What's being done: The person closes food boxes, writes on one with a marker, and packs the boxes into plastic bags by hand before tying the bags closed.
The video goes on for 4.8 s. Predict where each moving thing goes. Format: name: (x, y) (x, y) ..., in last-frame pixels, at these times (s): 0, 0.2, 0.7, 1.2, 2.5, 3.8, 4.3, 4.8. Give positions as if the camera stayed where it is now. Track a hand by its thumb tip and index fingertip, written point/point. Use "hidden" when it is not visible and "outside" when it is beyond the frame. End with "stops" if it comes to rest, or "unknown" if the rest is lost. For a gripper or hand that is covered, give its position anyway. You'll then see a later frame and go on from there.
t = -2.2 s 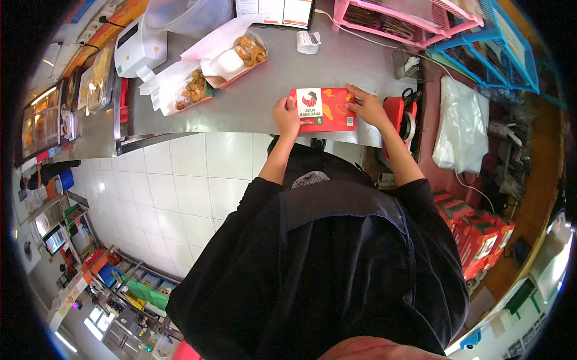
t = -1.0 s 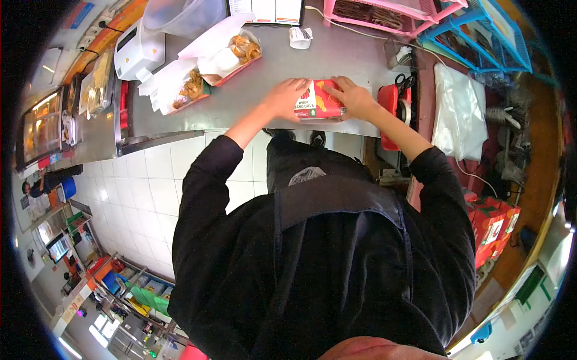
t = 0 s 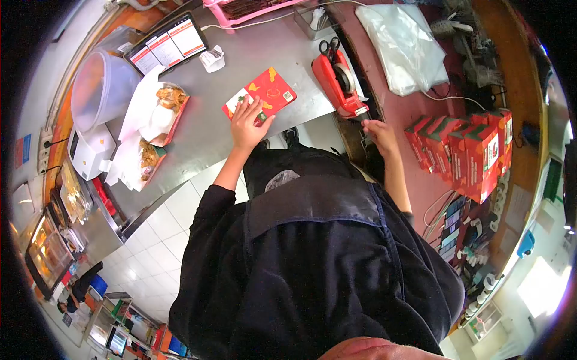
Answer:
red food box: (260, 97) (259, 97) (261, 97) (261, 101) (258, 99) (260, 102) (246, 35) (249, 37)
red food box: (160, 111) (160, 111) (160, 111) (160, 111) (160, 111) (160, 111) (187, 110) (221, 124)
white paper receipt: (213, 59) (213, 59) (213, 59) (216, 57) (277, 98) (270, 85) (257, 23) (263, 30)
left hand: (272, 115)/(262, 102) (266, 119)/(261, 101) (263, 121)/(265, 103) (211, 59)/(199, 47) (283, 103)/(268, 81) (181, 121)/(170, 142) (194, 137)/(184, 142) (200, 148)/(203, 147)
right hand: (367, 124)/(364, 127) (361, 132)/(362, 131) (274, 118)/(289, 109) (356, 85)/(368, 80) (369, 127)/(367, 129) (267, 107)/(285, 77) (242, 56)/(257, 30) (245, 107)/(251, 108)

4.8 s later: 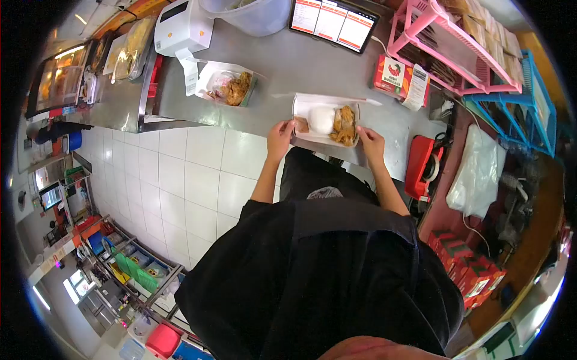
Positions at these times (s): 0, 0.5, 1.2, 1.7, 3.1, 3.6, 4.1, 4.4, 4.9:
left hand: (293, 123)/(293, 123) (292, 98)/(300, 84) (295, 114)/(297, 107) (293, 122)/(295, 112) (297, 127)/(298, 116) (292, 133)/(298, 122) (317, 125)/(300, 121) (313, 127)/(292, 107) (294, 121)/(297, 122)
right hand: (358, 128)/(358, 131) (367, 107)/(364, 92) (360, 122)/(360, 110) (360, 131)/(359, 112) (365, 122)/(361, 108) (363, 137)/(362, 113) (361, 135)/(361, 130) (365, 130)/(360, 124) (360, 120)/(360, 119)

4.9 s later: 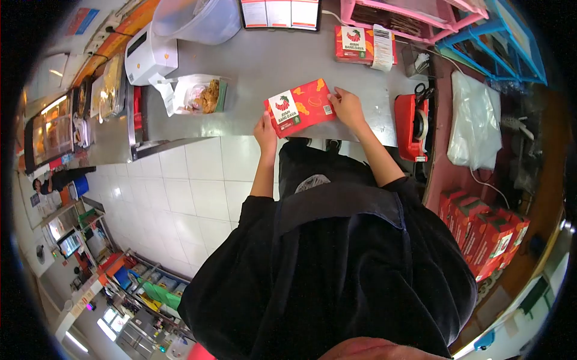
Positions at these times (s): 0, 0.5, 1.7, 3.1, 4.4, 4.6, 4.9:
red food box: (300, 107) (301, 108) (299, 105) (304, 101) (307, 94) stops
left hand: (267, 112)/(272, 113) (267, 110)/(267, 109) (281, 131)/(280, 86) (304, 123)/(303, 108) (282, 103)/(263, 88) (279, 100)/(271, 89) (279, 98)/(272, 88)
right hand: (330, 93)/(331, 94) (327, 94)/(329, 96) (330, 115)/(297, 94) (428, 155)/(426, 156) (345, 104)/(352, 98) (336, 93)/(340, 92) (338, 94)/(338, 94)

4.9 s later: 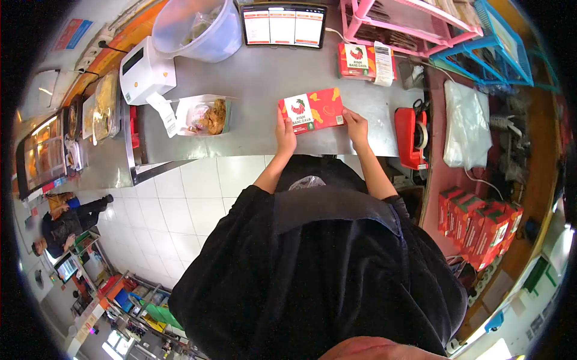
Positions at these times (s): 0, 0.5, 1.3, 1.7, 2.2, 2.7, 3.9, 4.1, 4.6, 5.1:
red food box: (311, 111) (286, 72) (273, 61) stops
red food box: (204, 116) (204, 116) (266, 115) (263, 116) (262, 119) (266, 121) (262, 119) (264, 120) (284, 110) (285, 110)
left hand: (289, 118)/(280, 107) (176, 125)/(169, 121) (233, 121)/(239, 107) (232, 117)/(235, 106) (230, 134)/(232, 112) (237, 120)/(237, 117) (243, 143)/(246, 107) (256, 147)/(254, 111) (288, 133)/(288, 118) (289, 130)/(288, 120)
right hand: (344, 111)/(343, 110) (285, 95)/(292, 65) (298, 116)/(285, 102) (289, 110)/(284, 96) (282, 125)/(282, 101) (288, 109)/(290, 106) (276, 139)/(262, 109) (266, 144)/(260, 115) (426, 152)/(424, 157) (420, 177)/(422, 180)

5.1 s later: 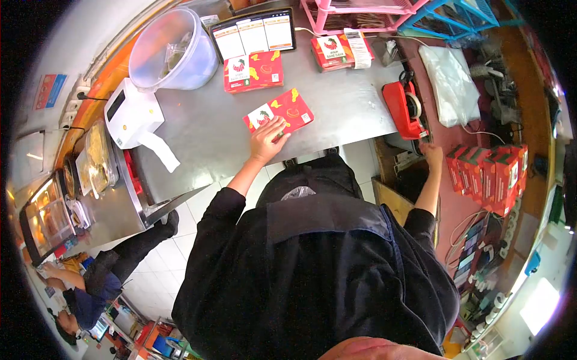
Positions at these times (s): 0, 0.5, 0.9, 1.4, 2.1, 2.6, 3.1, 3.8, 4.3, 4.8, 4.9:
red food box: (279, 115) (278, 116) (277, 116) (285, 116) (331, 102) stops
white marker pen: hidden hidden hidden hidden hidden hidden (443, 68) (374, 121) (369, 85) (348, 101) (351, 104)
left hand: (288, 133)/(285, 124) (277, 139)/(279, 119) (277, 141)/(286, 125) (268, 127)/(253, 118) (304, 186)/(300, 195) (290, 158)/(282, 153) (406, 99)/(385, 54) (360, 137)/(354, 108) (337, 107)/(324, 82) (333, 112)/(324, 81) (332, 112)/(324, 81)
right hand: (423, 144)/(426, 148) (295, 134)/(320, 106) (288, 136)/(313, 113) (332, 135)/(338, 117) (490, 63)/(491, 65) (494, 62)/(497, 58) (460, 74)/(456, 62) (375, 112)/(372, 123) (388, 79)/(366, 87) (336, 106)/(337, 94) (339, 109)/(339, 97)

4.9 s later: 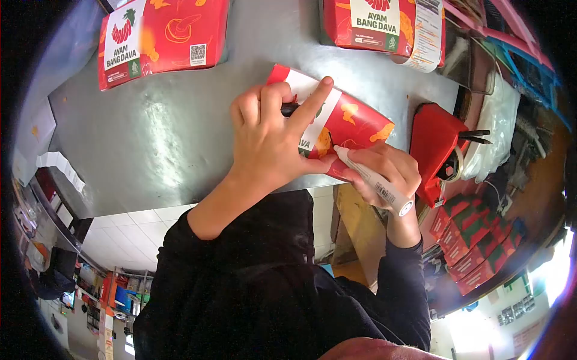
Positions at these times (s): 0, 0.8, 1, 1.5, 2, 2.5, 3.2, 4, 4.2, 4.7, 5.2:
red food box: (328, 123) (330, 121) (330, 120) (329, 120) (330, 120) (348, 129) stops
white marker pen: (373, 180) (390, 166) (393, 166) (399, 163) (411, 160) (455, 347) (548, 219) hidden hidden hidden hidden
black marker cap: (289, 110) (289, 110) (289, 110) (288, 110) (287, 110) (342, 290) hidden hidden hidden hidden hidden
clear plastic bag: (493, 126) (493, 126) (493, 126) (493, 126) (493, 126) (493, 126) (493, 126) (541, 183) (533, 170) (511, 146) (532, 204)
left hand: (323, 155)/(330, 87) (322, 153)/(330, 87) (322, 153)/(330, 87) (321, 153)/(330, 87) (323, 154)/(330, 88) (345, 240)/(297, 215) (501, 211)/(555, 175) (497, 147)/(499, 145) (495, 142)/(498, 136) (484, 127)/(482, 123) unknown
right hand: (341, 169)/(354, 151) (357, 152)/(374, 138) (363, 149)/(379, 137) (370, 146)/(386, 135) (383, 141)/(396, 133) outside/(463, 325) (553, 209)/(553, 206) (534, 189)/(533, 190) (525, 167)/(529, 170) (499, 152)/(500, 150) (502, 150)/(505, 148)

